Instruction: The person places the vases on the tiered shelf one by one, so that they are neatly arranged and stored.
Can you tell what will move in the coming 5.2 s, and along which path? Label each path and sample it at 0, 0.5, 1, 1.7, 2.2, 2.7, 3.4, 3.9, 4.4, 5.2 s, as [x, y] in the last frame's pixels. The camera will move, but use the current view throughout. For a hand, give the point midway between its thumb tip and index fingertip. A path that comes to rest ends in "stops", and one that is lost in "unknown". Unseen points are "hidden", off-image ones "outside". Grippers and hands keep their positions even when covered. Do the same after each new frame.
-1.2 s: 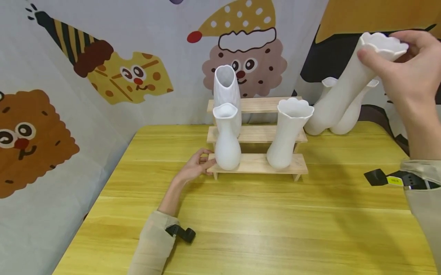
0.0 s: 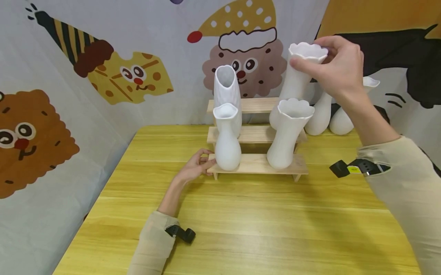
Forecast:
white vase with wide scalloped rim: [295, 84] [287, 91] stops
white narrow-necked vase: [322, 112] [322, 112] [322, 112] [322, 112] [322, 112] [322, 112] [322, 109] [323, 109] [327, 88] hidden
right hand: [308, 52] [295, 64] [294, 66] [301, 56] [341, 47] [342, 72] [337, 84] [338, 84] [347, 58] unknown

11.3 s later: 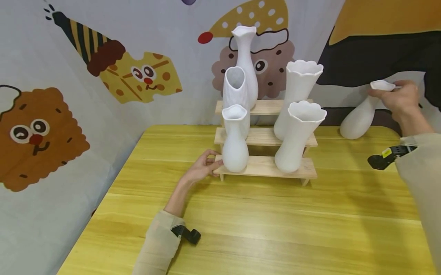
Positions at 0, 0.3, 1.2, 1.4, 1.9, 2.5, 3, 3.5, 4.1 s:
white narrow-necked vase: [364, 113] [364, 113] [361, 110] [365, 97] [368, 72] [340, 56] [318, 52] [301, 58] [290, 64]
right hand: [389, 86] [385, 86] [390, 78] [396, 62] [400, 24] [364, 1] [333, 7] [315, 17] [303, 26]

